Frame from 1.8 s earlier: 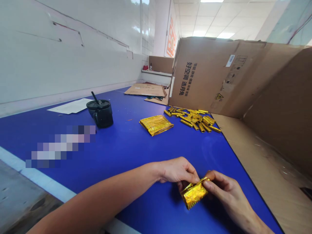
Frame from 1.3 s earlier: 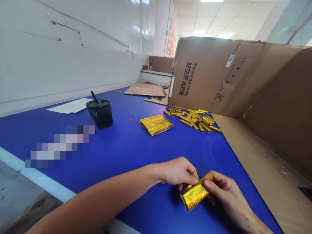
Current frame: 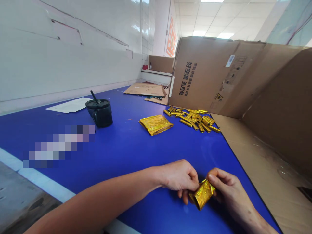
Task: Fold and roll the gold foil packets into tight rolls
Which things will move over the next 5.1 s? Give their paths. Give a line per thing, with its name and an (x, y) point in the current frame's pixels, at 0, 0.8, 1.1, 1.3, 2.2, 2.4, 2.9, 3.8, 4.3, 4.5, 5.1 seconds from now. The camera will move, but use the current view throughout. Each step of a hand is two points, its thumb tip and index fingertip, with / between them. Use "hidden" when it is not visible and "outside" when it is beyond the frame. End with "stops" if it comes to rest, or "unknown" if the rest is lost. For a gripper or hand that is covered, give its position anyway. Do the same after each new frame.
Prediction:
gold foil packet: (203, 194) (208, 182) (208, 182) (207, 182) (197, 177) (195, 177) (192, 176) hidden hidden hidden (198, 176)
left hand: (195, 188)/(197, 192) (201, 186)/(204, 178) (204, 184)/(201, 175) (205, 185)/(203, 178) (191, 177)/(189, 180) (190, 180)/(191, 176) (190, 181)/(190, 176) (190, 177)/(189, 178) (189, 181)/(189, 182) (194, 187)/(190, 182) (192, 167)/(193, 170)
right hand: (207, 175)/(209, 185) (211, 169)/(213, 177) (211, 169)/(214, 178) (212, 170)/(214, 178) (202, 179)/(198, 182) (200, 181)/(197, 182) (200, 181)/(194, 181) (199, 181)/(194, 181) (201, 182)/(197, 187) (202, 182)/(197, 187) (207, 175)/(203, 182)

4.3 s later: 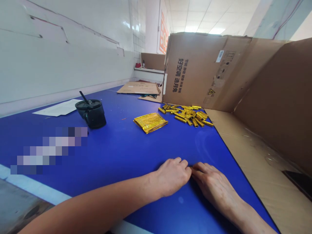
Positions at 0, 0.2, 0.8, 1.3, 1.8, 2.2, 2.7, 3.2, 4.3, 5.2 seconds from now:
left hand: (183, 174)/(184, 175) (189, 179)/(185, 176) (186, 161)/(187, 163) (188, 163)/(189, 166) (192, 164)/(191, 168) (190, 160)/(189, 167) (187, 166)/(184, 167) (182, 174)/(181, 175) (193, 197)/(186, 169) (186, 190)/(186, 159)
right hand: (195, 174)/(191, 179) (196, 174)/(192, 179) (199, 167)/(197, 174) (197, 170)/(191, 169) (197, 170)/(198, 180) (196, 167)/(196, 177) (199, 169)/(194, 169) (196, 174)/(192, 179) (192, 204)/(191, 176) (185, 228)/(182, 183)

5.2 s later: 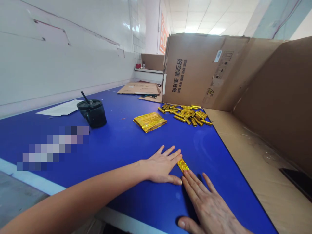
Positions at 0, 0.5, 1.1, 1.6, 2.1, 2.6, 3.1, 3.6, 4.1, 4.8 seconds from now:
gold foil packet: (183, 165) (181, 166) (181, 163) (182, 161) (179, 165) (174, 158) (178, 161) (179, 161) (177, 162) (179, 160)
left hand: (183, 186)/(184, 156) (188, 183)/(186, 158) (183, 185)/(181, 157) (188, 219)/(183, 170) (187, 217)/(182, 171) (171, 175)/(172, 151) (179, 182)/(179, 156) (180, 217)/(180, 170) (179, 217)/(179, 169) (187, 188)/(183, 156)
right hand: (181, 222)/(180, 179) (174, 225)/(174, 179) (181, 196)/(183, 168) (180, 194)/(178, 166) (182, 180)/(181, 159) (180, 191)/(179, 165) (181, 189)/(179, 164) (182, 175)/(183, 156) (180, 176)/(180, 156) (180, 183)/(179, 161)

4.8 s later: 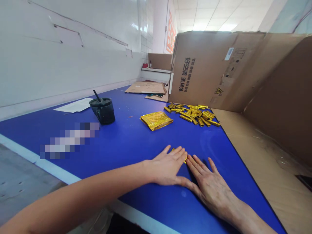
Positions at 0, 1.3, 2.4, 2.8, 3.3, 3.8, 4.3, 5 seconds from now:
gold foil packet: (185, 159) (184, 165) (186, 159) (188, 165) (185, 167) (184, 162) (184, 158) (184, 155)
left hand: (193, 187)/(189, 155) (192, 214)/(183, 168) (185, 188)/(183, 156) (188, 231)/(188, 174) (186, 229)/(186, 175) (181, 193)/(181, 161) (178, 153)/(177, 145) (176, 157)/(176, 159)
right hand: (185, 182)/(185, 160) (188, 183)/(188, 160) (190, 180)/(190, 159) (189, 180)/(189, 156) (187, 182)/(186, 160) (190, 178)/(188, 159) (202, 165)/(200, 166) (190, 176)/(185, 170)

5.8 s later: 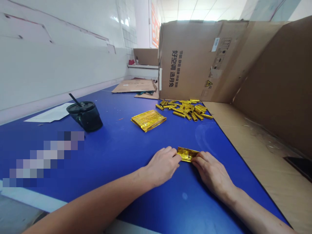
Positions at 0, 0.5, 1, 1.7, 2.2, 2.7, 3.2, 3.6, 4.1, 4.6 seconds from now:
left hand: (178, 164)/(179, 162) (178, 160)/(178, 162) (178, 160)/(175, 162) (179, 157)/(174, 158) (175, 153)/(172, 154) (186, 174)/(184, 159) (186, 183)/(181, 161) (187, 184)/(181, 161) (186, 186)/(182, 157) (186, 191)/(184, 162)
right hand: (194, 161)/(192, 164) (195, 165)/(192, 167) (197, 163)/(195, 164) (196, 164)/(195, 168) (191, 170)/(190, 166) (190, 169)/(188, 165) (190, 172)/(186, 161) (185, 179)/(183, 166) (184, 195)/(179, 181) (184, 195)/(178, 180)

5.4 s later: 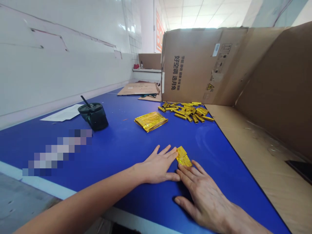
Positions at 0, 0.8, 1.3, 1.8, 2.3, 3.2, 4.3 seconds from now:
gold foil packet: (183, 157) (180, 160) (180, 160) (180, 159) (180, 160) (179, 162) (183, 167)
left hand: (181, 180)/(180, 153) (178, 158)/(182, 160) (176, 161)/(181, 163) (179, 167)/(179, 164) (178, 172)/(183, 160) (176, 158)/(181, 155) (181, 161)/(180, 162)
right hand: (178, 199)/(174, 174) (194, 163)/(186, 159) (190, 163)/(183, 160) (189, 161)/(183, 160) (188, 163)/(183, 165) (185, 153)/(185, 153) (185, 156)/(191, 165)

